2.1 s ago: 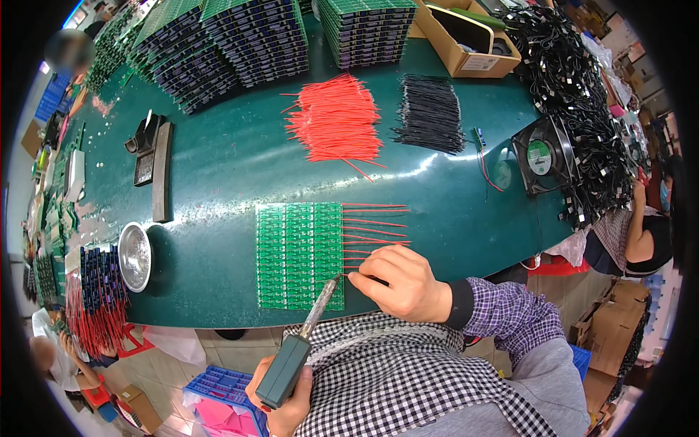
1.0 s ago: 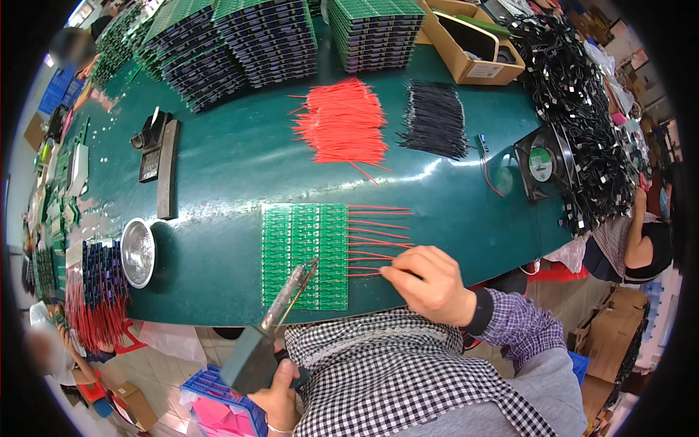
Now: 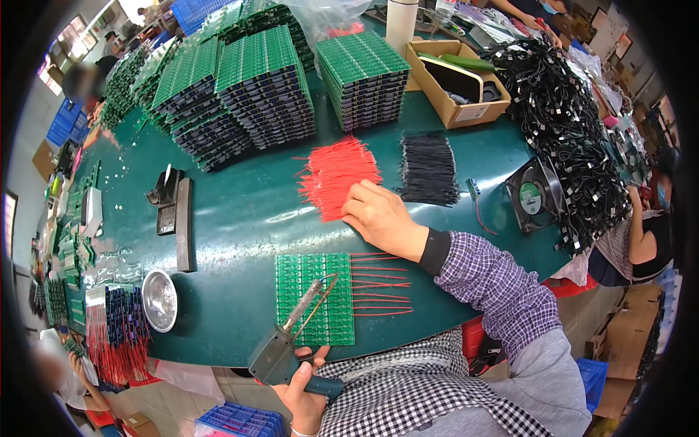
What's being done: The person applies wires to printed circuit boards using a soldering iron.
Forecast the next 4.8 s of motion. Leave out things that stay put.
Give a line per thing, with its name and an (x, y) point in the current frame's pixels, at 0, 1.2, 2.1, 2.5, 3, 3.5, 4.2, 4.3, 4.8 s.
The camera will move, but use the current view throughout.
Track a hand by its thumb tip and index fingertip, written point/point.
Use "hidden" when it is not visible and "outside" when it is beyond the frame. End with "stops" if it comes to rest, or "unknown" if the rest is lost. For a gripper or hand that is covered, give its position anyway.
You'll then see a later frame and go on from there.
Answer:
grey-green soldering gun: (277, 350) (268, 373) (301, 398) (308, 397) stops
left hand: (304, 363)/(284, 343) (293, 385)/(268, 363) (322, 405)/(306, 392) (327, 405)/(317, 397) stops
right hand: (345, 219)/(350, 214) (386, 238)/(386, 235) (379, 330)/(366, 318) stops

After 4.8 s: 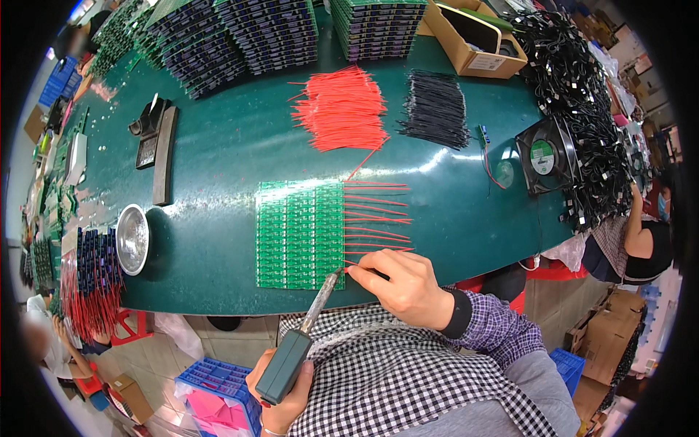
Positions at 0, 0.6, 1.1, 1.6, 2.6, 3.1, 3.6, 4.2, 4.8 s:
grey-green soldering gun: (287, 356) (282, 361) (282, 364) (287, 364) (284, 366) (285, 367) (286, 368) (283, 370) (279, 370)
red wire: (349, 270) (349, 269) (364, 269) stops

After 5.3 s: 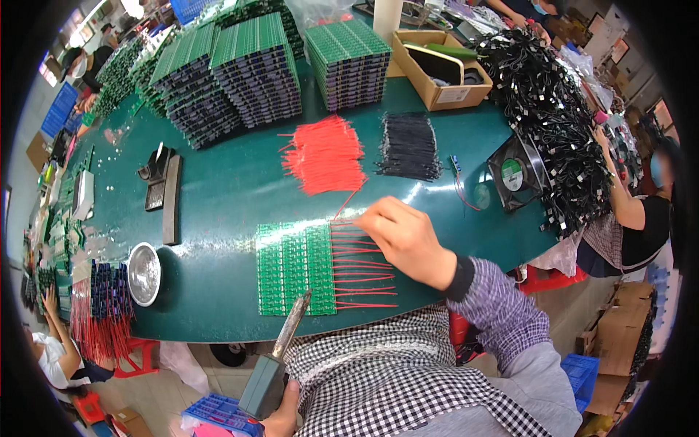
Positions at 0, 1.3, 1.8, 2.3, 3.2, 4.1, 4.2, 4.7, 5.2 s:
grey-green soldering gun: (266, 379) (238, 340) (241, 334) (246, 312) (246, 326) (273, 321) (275, 316) (282, 317) (277, 326)
small bunch of black wires: hidden hidden hidden (388, 168) (387, 187) (341, 229) stops
left hand: (297, 383)/(286, 368) (273, 338)/(263, 325) (265, 341)/(254, 328) (267, 343)/(254, 326) (276, 332)/(268, 323) (292, 334)/(272, 318) (298, 325)/(280, 310) (301, 329)/(284, 316) (295, 335)/(279, 326)
right hand: (371, 230)/(366, 224) (402, 155)/(403, 150) (406, 153)/(404, 145) (407, 185)/(405, 174) (409, 205)/(408, 199) (359, 243)/(346, 228) stops

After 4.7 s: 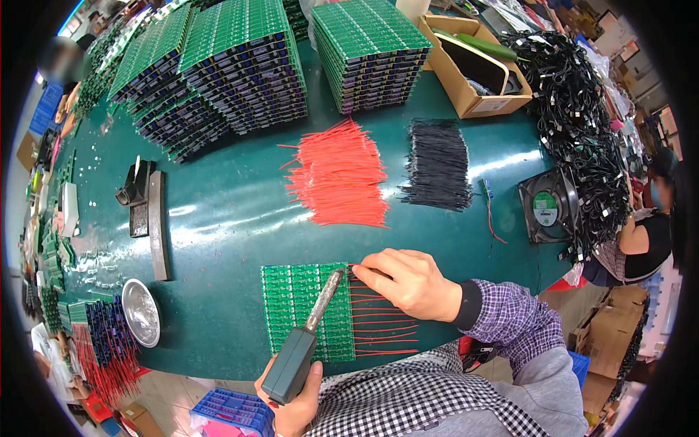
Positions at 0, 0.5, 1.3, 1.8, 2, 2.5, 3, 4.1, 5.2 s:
grey-green soldering gun: (294, 355) (288, 363) (288, 366) (295, 366) (296, 365) (287, 371) (286, 371) (291, 376) (294, 376)
small bunch of black wires: (356, 268) (355, 268) (355, 274) (355, 275) (355, 275) (355, 274) (356, 281) (355, 280) (357, 288)
left hand: (315, 367)/(296, 354) (308, 370)/(291, 362) (308, 375)/(287, 359) (312, 375)/(293, 362) (313, 375)/(295, 362) (308, 377)/(296, 371) (315, 378)/(295, 364) (309, 381)/(289, 371) (310, 383)/(289, 369)
right hand: (376, 285)/(361, 268) (375, 283)/(363, 270) (373, 290)/(361, 277) (375, 290)/(361, 276) (374, 290)/(362, 276) (375, 290)/(361, 276) (373, 297)/(363, 284) (372, 294)/(364, 284) (375, 303)/(365, 291)

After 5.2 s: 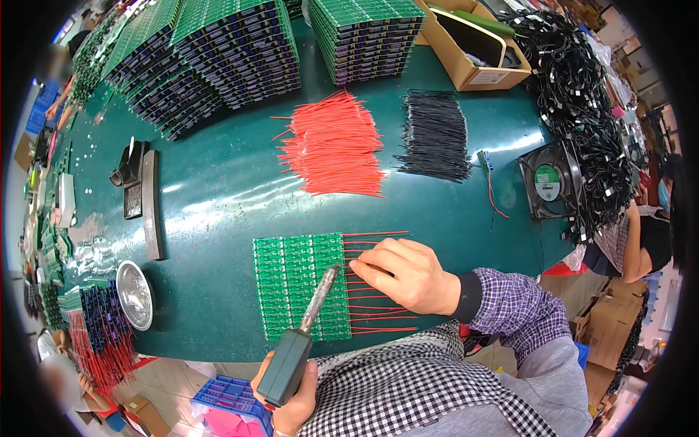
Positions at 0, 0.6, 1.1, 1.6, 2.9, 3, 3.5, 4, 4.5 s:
small bunch of black wires: (353, 262) (352, 262) (353, 261) (352, 261) (352, 269) (352, 269) (352, 268) (354, 276) (353, 277)
left hand: (306, 365)/(284, 350) (312, 366)/(295, 355) (311, 364)/(296, 356) (305, 366)/(292, 360) (314, 368)/(297, 357) (315, 368)/(298, 358) (307, 371)/(290, 361) (306, 373)/(283, 361) (316, 375)/(294, 361)

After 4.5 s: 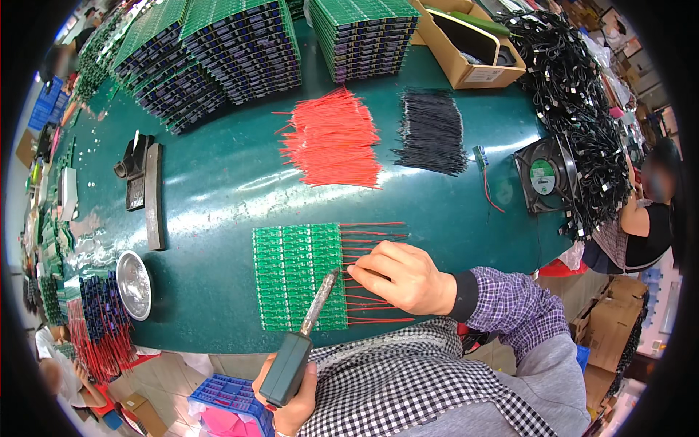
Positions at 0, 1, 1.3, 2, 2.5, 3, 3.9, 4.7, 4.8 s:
small bunch of black wires: (351, 268) (351, 267) (353, 272) (351, 274) (351, 273) (351, 273) (351, 273) (350, 282) (351, 282)
left hand: (313, 368)/(291, 353) (303, 368)/(283, 356) (302, 370)/(282, 356) (315, 370)/(295, 358) (311, 372)/(295, 362) (311, 372)/(294, 362) (303, 376)/(278, 363) (310, 376)/(286, 364) (311, 375)/(289, 364)
right hand: (372, 286)/(358, 269) (372, 282)/(359, 267) (374, 289)/(361, 273) (372, 289)/(359, 275) (372, 288)/(359, 275) (373, 288)/(359, 275) (373, 288)/(359, 275) (374, 296)/(358, 284) (375, 296)/(360, 284)

